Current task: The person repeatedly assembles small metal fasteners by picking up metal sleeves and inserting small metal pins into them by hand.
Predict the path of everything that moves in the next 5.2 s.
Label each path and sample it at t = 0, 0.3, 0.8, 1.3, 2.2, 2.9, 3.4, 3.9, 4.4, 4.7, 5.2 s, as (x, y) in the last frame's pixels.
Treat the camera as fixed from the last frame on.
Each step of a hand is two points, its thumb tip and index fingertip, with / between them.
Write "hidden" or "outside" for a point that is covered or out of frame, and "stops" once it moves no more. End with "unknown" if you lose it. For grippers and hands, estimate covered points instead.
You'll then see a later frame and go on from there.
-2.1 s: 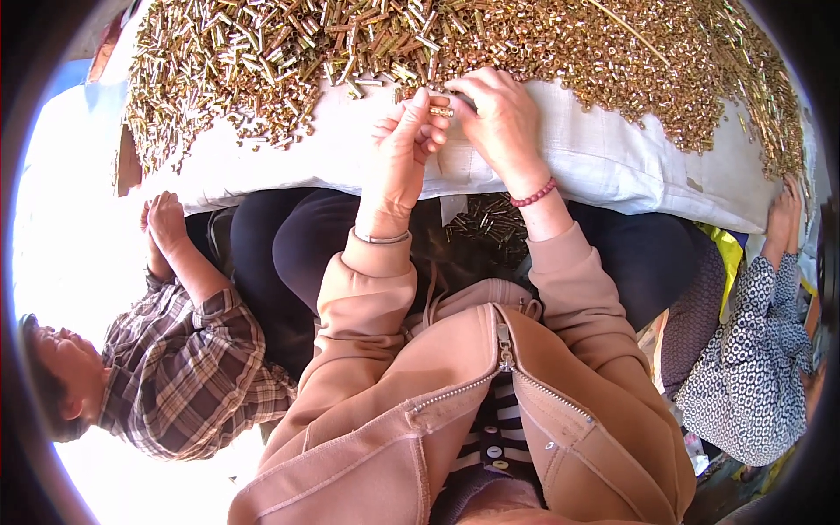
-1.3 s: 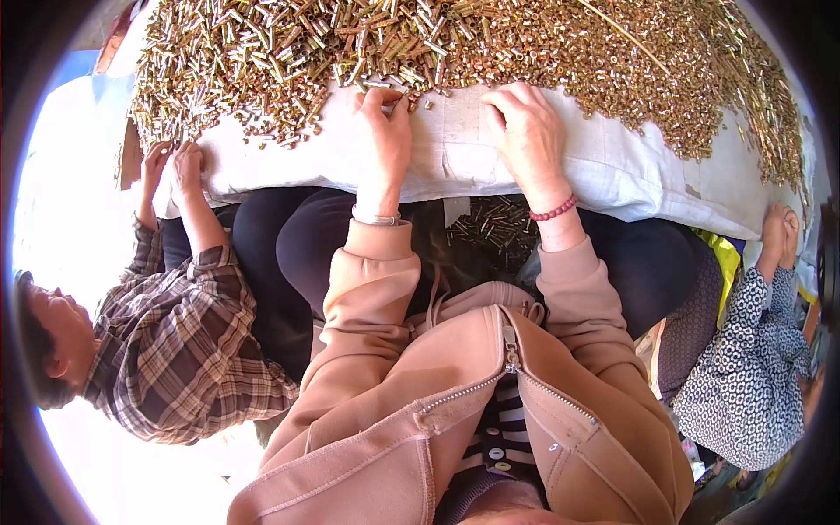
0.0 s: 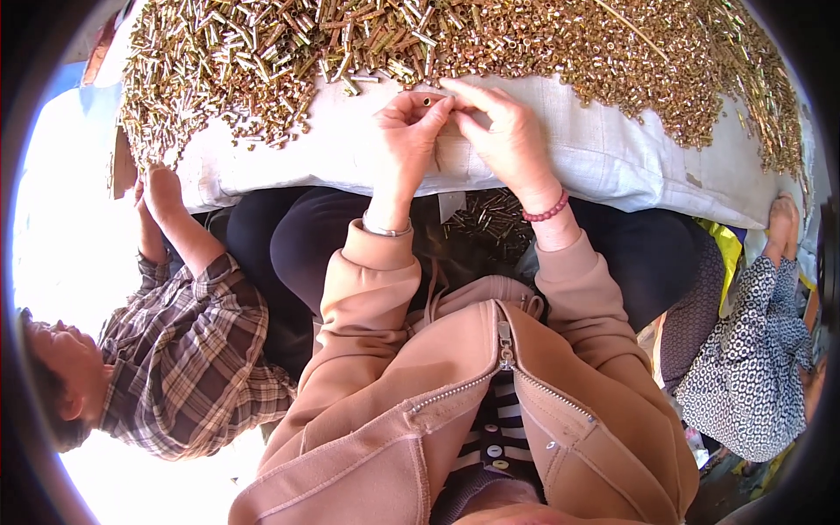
brass-colored metal sleeve: (428, 102) (445, 110) (440, 105) hidden hidden hidden hidden hidden hidden hidden hidden
brass-colored metal sleeve: hidden hidden hidden hidden (461, 95) (463, 102) (425, 108) (447, 114) (456, 110) (442, 103) (444, 96)
left hand: (448, 99)/(445, 98) (462, 111)/(453, 109) (416, 89)/(436, 94) (449, 91)/(442, 84) (451, 100)/(459, 91) (450, 100)/(457, 94) (444, 105)/(443, 103) (463, 115)/(455, 110) (465, 113)/(457, 109) (426, 97)/(438, 98) (429, 100)/(436, 92)
right hand: (460, 114)/(447, 83) (478, 101)/(469, 81) (529, 76)/(528, 61) (492, 91)/(480, 73) (491, 95)/(488, 83) (484, 102)/(477, 63) (458, 117)/(444, 90) (501, 91)/(494, 77) (485, 101)/(494, 92) (494, 97)/(500, 92) (501, 88)/(501, 81)

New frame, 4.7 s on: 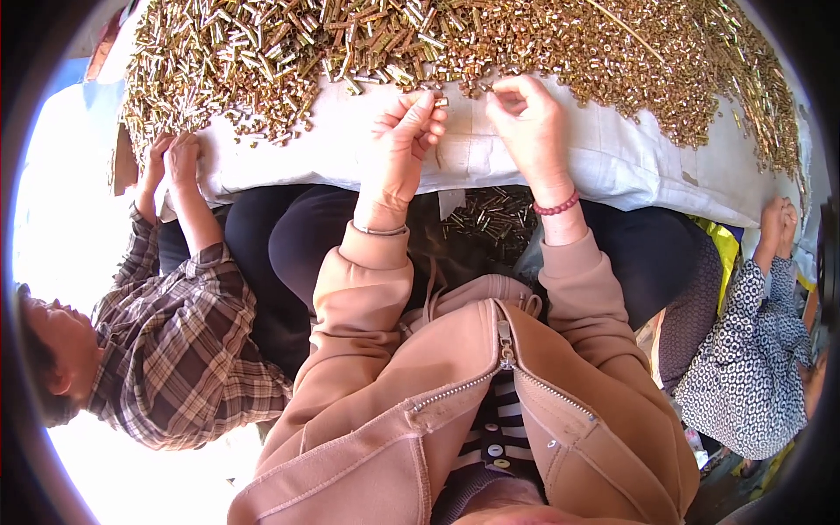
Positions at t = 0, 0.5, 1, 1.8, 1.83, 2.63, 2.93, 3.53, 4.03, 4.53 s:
left hand: (423, 96)/(434, 98) (425, 98)/(432, 91) (446, 116)/(444, 105) (403, 84)/(393, 79) (404, 85)/(394, 80) (431, 94)/(436, 84) (425, 92)/(435, 93) (434, 96)/(438, 97) (458, 110)/(453, 107) (427, 96)/(438, 101)
right hand: (489, 98)/(495, 94) (497, 89)/(496, 83) (492, 90)/(492, 82) (499, 94)/(492, 81) (499, 94)/(492, 80) (473, 105)/(468, 80) (469, 106)/(463, 76) (465, 108)/(460, 73) (480, 100)/(473, 81) (492, 96)/(484, 82)

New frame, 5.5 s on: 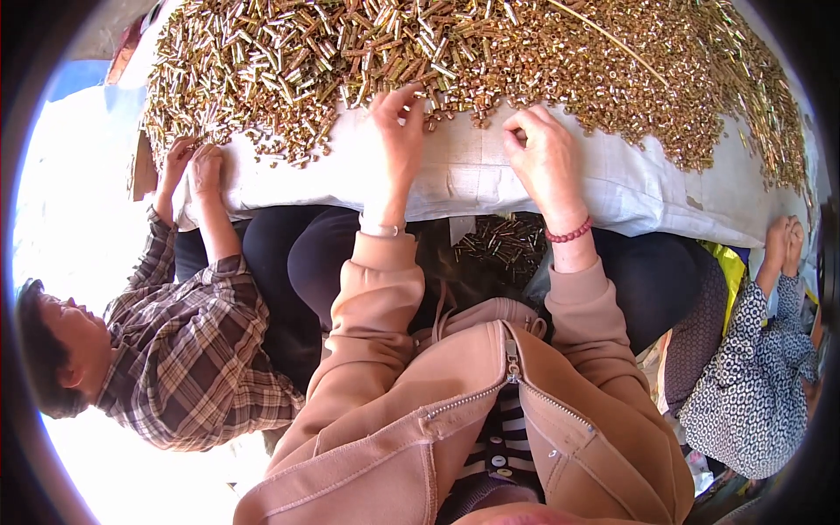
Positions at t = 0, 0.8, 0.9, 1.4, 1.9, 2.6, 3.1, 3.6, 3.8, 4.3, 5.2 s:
brass-colored metal sleeve: hidden (468, 134) (466, 135) (469, 133) (450, 136) (456, 140) (464, 138) (454, 131) (484, 155) hidden hidden
left hand: (433, 107)/(428, 96) (460, 139)/(467, 129) (461, 140)/(469, 130) (453, 130)/(460, 126) (454, 131)/(453, 130) (474, 138)/(466, 136) (477, 134)/(469, 134) (433, 121)/(451, 125) (463, 145)/(475, 144) (390, 115)/(386, 108) (462, 137)/(470, 122)
right hand: (510, 131)/(512, 130) (485, 131)/(480, 96) (484, 133)/(478, 96) (485, 133)/(482, 95) (471, 144)/(462, 113) (487, 129)/(488, 117) (492, 127)/(497, 121) (501, 120)/(500, 112) (503, 121)/(500, 109) (501, 122)/(499, 113) (483, 129)/(475, 107)

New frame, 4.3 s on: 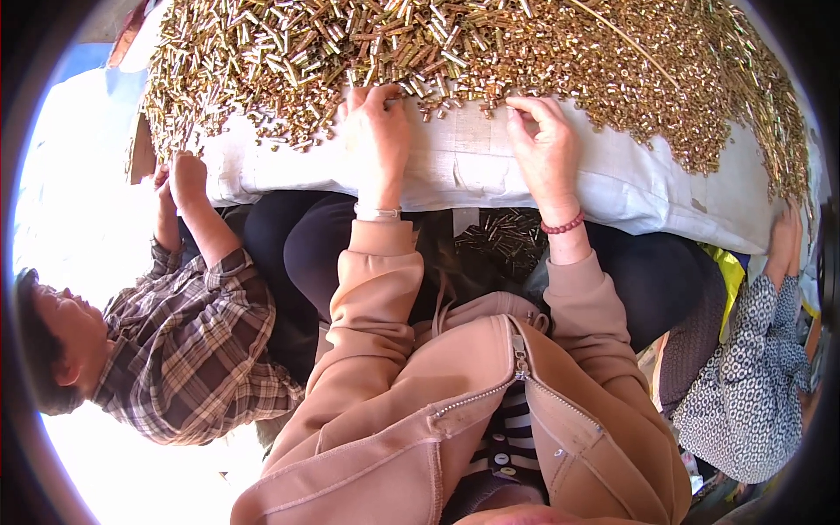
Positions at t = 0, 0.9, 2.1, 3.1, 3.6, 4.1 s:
brass-colored metal sleeve: hidden (478, 122) (474, 119) (460, 124) (467, 127) (470, 123)
left hand: (399, 102)/(395, 94) (475, 127)/(482, 112) (454, 114)/(464, 114) (475, 128)/(467, 128) (480, 127)/(472, 123) (484, 123)/(473, 118)
right hand: (513, 114)/(511, 105) (496, 120)/(490, 98) (497, 122)/(499, 76) (505, 117)/(499, 95) (495, 121)/(493, 107) (498, 119)/(496, 110)

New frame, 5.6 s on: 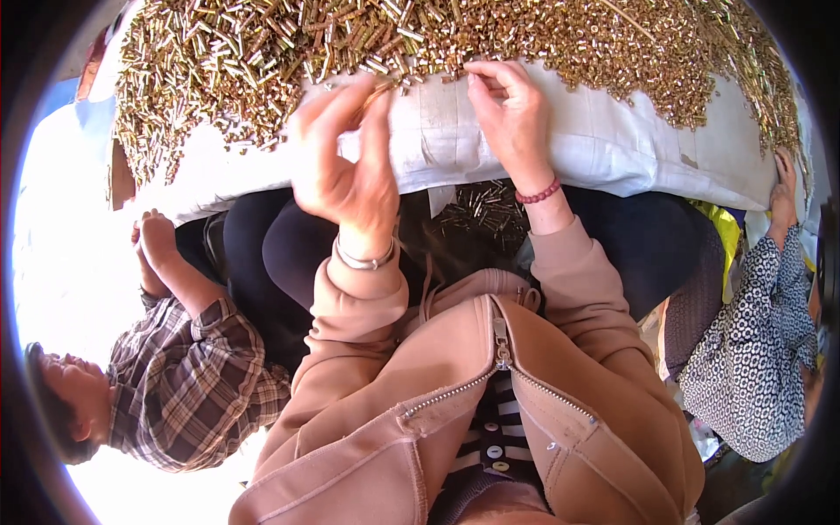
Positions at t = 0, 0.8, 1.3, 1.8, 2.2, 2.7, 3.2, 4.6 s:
brass-colored metal sleeve: (382, 87) (478, 126) hidden hidden hidden hidden hidden hidden
brass-colored metal sleeve: (340, 94) (340, 94) (339, 96) (404, 80) (439, 92) (445, 96) (445, 99) hidden
left hand: (401, 98)/(393, 77) (462, 129)/(459, 117) (350, 91)/(335, 91) (402, 87)/(396, 77) (427, 95)/(437, 86) (423, 93)/(435, 90) (432, 93)/(433, 91) (463, 135)/(461, 133)
right hand: (472, 81)/(470, 69) (478, 81)/(475, 68) (480, 83)/(477, 70) (468, 84)/(462, 62) (458, 92)/(450, 66) (465, 97)/(452, 64) (459, 106)/(449, 68) (451, 97)/(449, 90)

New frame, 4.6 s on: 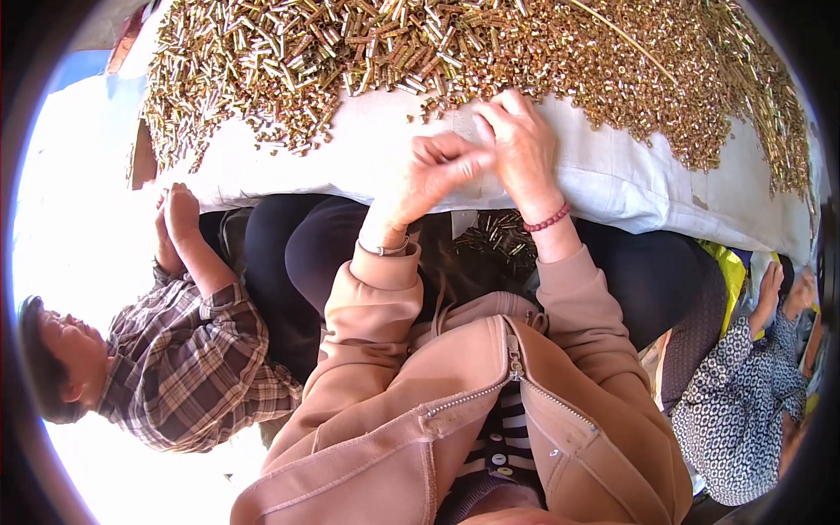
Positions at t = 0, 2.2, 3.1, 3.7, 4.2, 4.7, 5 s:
brass-colored metal sleeve: hidden (454, 124) (476, 149) hidden hidden hidden hidden
brass-colored metal sleeve: hidden hidden hidden (422, 87) (435, 103) (456, 115) (459, 117)
left hand: (486, 162)/(484, 159) (472, 120)/(468, 121) (457, 125)/(469, 135) (422, 94)/(417, 84) (426, 100)/(430, 91) (435, 104)/(444, 107) (435, 107)/(449, 113)
right hand: (479, 123)/(477, 116) (482, 131)/(469, 101) (487, 111)/(486, 101) (498, 115)/(495, 108) (486, 114)/(484, 96) (475, 121)/(473, 81) (477, 120)/(480, 74)

